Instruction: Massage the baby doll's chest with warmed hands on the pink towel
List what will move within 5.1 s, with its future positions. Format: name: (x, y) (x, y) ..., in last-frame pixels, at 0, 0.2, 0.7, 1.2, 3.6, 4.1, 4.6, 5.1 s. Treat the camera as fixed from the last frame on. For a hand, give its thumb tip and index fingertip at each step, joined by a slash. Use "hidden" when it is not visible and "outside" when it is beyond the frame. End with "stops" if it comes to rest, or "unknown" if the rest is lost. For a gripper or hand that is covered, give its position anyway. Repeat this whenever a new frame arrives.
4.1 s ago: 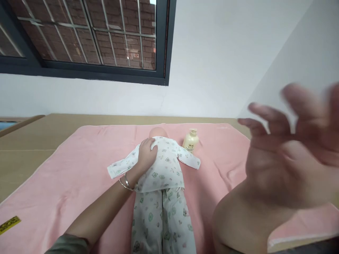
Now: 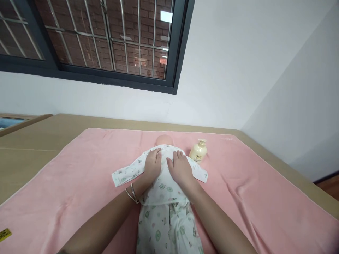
left hand: (159, 152)/(162, 149) (158, 152)/(162, 150) (160, 155)/(160, 150) (164, 161)/(163, 153) (162, 154)/(160, 149) (162, 154)/(161, 151) (162, 154)/(161, 155) (165, 160)/(163, 152)
right hand: (169, 157)/(174, 151) (161, 167)/(156, 156) (165, 163)/(169, 153) (170, 155)/(174, 149) unknown

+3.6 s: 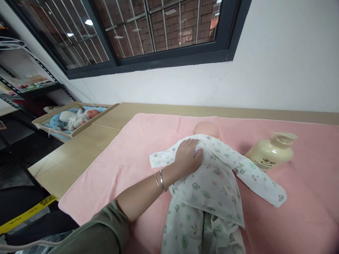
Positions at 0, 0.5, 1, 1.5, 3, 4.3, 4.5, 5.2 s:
left hand: (200, 147)/(200, 140) (201, 147)/(201, 143) (201, 148)/(200, 148) (204, 156)/(203, 145) (199, 156)/(202, 152) (201, 160)/(202, 155) (200, 149)/(197, 143) (199, 149)/(199, 144)

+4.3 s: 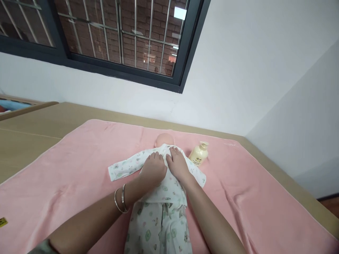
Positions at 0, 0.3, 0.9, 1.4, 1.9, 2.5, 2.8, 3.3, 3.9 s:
left hand: (161, 163)/(162, 159) (160, 154)/(158, 150) (160, 155)/(160, 151) (161, 157)/(161, 152) unknown
right hand: (168, 154)/(170, 147) (165, 157)/(166, 150) (165, 161)/(166, 152) (166, 154)/(168, 146) (167, 157)/(167, 151) (168, 156)/(170, 149) (165, 156)/(166, 148) (162, 162)/(163, 152) (161, 157)/(162, 148)

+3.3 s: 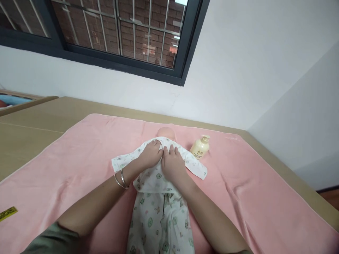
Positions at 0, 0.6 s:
left hand: (161, 148)/(162, 144) (158, 141)/(160, 135)

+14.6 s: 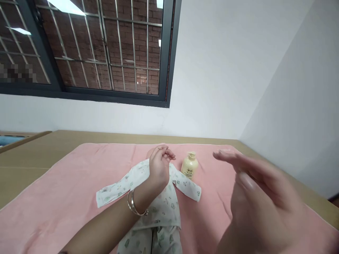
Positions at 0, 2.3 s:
left hand: (167, 147)/(167, 149) (133, 170)/(161, 169)
right hand: (244, 175)/(233, 156) (116, 222)/(126, 169)

